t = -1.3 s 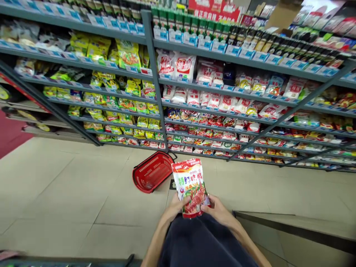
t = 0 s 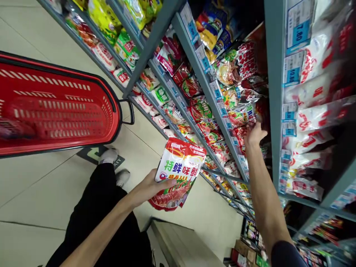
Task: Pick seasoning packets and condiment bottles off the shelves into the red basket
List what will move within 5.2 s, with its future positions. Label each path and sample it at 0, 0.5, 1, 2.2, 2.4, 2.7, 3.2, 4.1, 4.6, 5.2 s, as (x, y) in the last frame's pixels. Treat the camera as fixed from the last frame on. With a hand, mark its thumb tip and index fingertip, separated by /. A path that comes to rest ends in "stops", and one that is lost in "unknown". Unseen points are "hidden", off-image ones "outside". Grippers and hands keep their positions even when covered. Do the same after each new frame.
red and white seasoning packet: (177, 174) (191, 164) (198, 165) (214, 137) (211, 139) (210, 144) (203, 159) (209, 174) (212, 173) (207, 177)
red and white seasoning packet: (243, 116) (253, 127) (252, 135) (229, 177) (219, 185) (212, 194) (207, 197) (194, 203) (199, 203) (195, 210)
red and white seasoning packet: hidden hidden hidden (243, 114) (243, 114) (243, 114) (243, 114) (243, 114) (218, 144) (245, 118)
left hand: (178, 182)/(179, 173) (193, 172)/(190, 164) (199, 174)/(196, 167) (217, 145)/(211, 133) (214, 139)/(210, 135) (214, 141)/(209, 137) (206, 161)/(201, 155) (247, 125)/(248, 116) (227, 157)/(221, 146) (247, 135)/(242, 123)
right hand: (261, 117)/(259, 121) (260, 137)/(257, 140) (249, 139)/(249, 139) (233, 178)/(230, 178) (223, 184)/(220, 184) (216, 193)/(214, 195) unknown

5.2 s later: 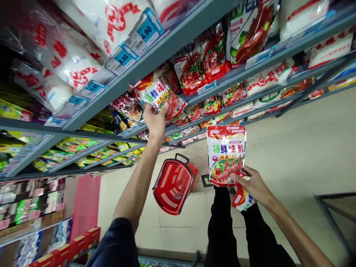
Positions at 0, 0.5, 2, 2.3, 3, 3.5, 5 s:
red and white seasoning packet: (226, 155) (225, 176) (233, 248) (211, 222) (204, 221) (201, 221) outside
red and white seasoning packet: (243, 197) (248, 224) (221, 202) (196, 177) (158, 80) (161, 87) hidden
red and white seasoning packet: (160, 95) (168, 86) (166, 90) (166, 90) hidden hidden hidden
left hand: (169, 103)/(162, 102) (170, 93)/(164, 90) unknown
right hand: (230, 176)/(229, 167) (233, 196)/(229, 185) (229, 205)/(228, 216) (207, 222)/(212, 199) (159, 98)/(165, 82) (165, 96)/(173, 76) outside

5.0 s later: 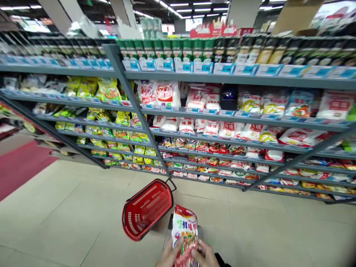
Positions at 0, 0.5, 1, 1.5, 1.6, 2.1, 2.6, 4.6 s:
red and white seasoning packet: (185, 236) (183, 242) (146, 259) (142, 247) (150, 234) (177, 200) (189, 157) (187, 150)
red shopping basket: (147, 208) (147, 208) (147, 208) (147, 208) (147, 208) (147, 208) (147, 208) (145, 202)
left hand: (183, 236)/(185, 235) outside/(177, 246) outside outside/(107, 266) outside/(120, 244) (165, 198)/(165, 200) (174, 158)/(176, 155) (163, 208)/(163, 209)
right hand: (195, 253)/(189, 242) outside/(183, 256) outside outside outside (168, 204)/(172, 200) (182, 160)/(183, 160) (183, 255)/(185, 252)

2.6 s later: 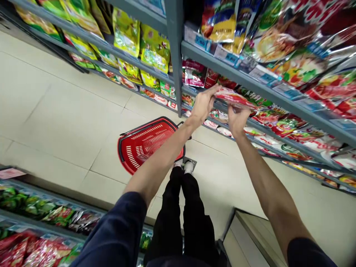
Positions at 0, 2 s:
red and white seasoning packet: (233, 100) (230, 82)
left hand: (217, 94)/(222, 87) (171, 159)/(172, 159)
right hand: (228, 105)/(227, 104) (193, 215)/(193, 208)

